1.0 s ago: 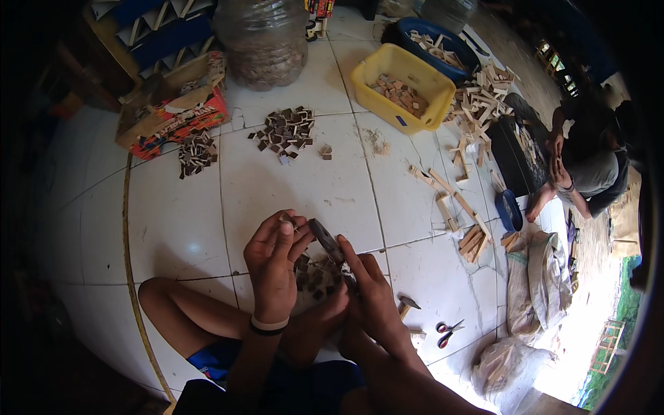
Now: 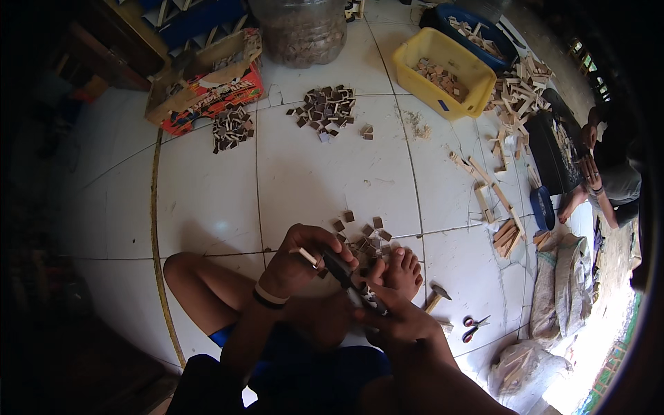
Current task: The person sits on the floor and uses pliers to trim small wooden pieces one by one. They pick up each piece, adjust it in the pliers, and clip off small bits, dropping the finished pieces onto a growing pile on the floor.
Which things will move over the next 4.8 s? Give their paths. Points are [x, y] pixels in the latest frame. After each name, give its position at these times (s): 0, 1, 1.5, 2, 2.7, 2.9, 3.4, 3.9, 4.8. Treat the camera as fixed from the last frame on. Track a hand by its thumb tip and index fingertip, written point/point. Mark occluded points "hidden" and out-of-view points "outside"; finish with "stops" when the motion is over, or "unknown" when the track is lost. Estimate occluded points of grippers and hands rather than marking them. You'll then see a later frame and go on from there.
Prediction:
black-jawed pliers: [351, 284] [353, 270] [356, 266] [373, 254] [371, 255] [371, 253] stops
small dark wooden square with nail: [307, 256] [310, 238] [321, 225] [345, 240] [344, 240] [344, 239] [342, 238] stops
left hand: [318, 267]/[332, 250] [326, 261]/[330, 237] [311, 231]/[330, 216] [345, 251]/[353, 227] [345, 251]/[351, 227] [346, 250]/[350, 227] [346, 251]/[352, 225] [346, 250]/[348, 224] [343, 246]/[344, 223]
right hand: [355, 317]/[349, 284] [386, 292]/[366, 250] [367, 281]/[381, 248] [366, 298]/[375, 252] [367, 304]/[360, 266] [365, 306]/[359, 267] [361, 303]/[356, 271] [362, 295]/[362, 265] [363, 290]/[371, 256]

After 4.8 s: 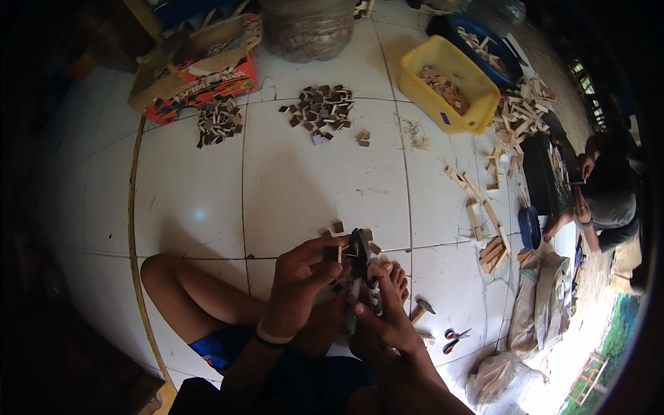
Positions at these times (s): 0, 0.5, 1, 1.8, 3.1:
black-jawed pliers: [359, 270] [350, 263] [398, 251] [421, 295] [398, 322]
small dark wooden square with nail: [333, 254] [326, 249] [338, 226] hidden hidden
left hand: [338, 267]/[339, 240] [328, 258]/[333, 236] [342, 239]/[344, 227] [326, 292]/[320, 241] [335, 265]/[331, 230]
right hand: [352, 307]/[361, 271] [327, 300]/[356, 268] [384, 271]/[393, 272] [411, 298]/[409, 295] [368, 260]/[403, 220]

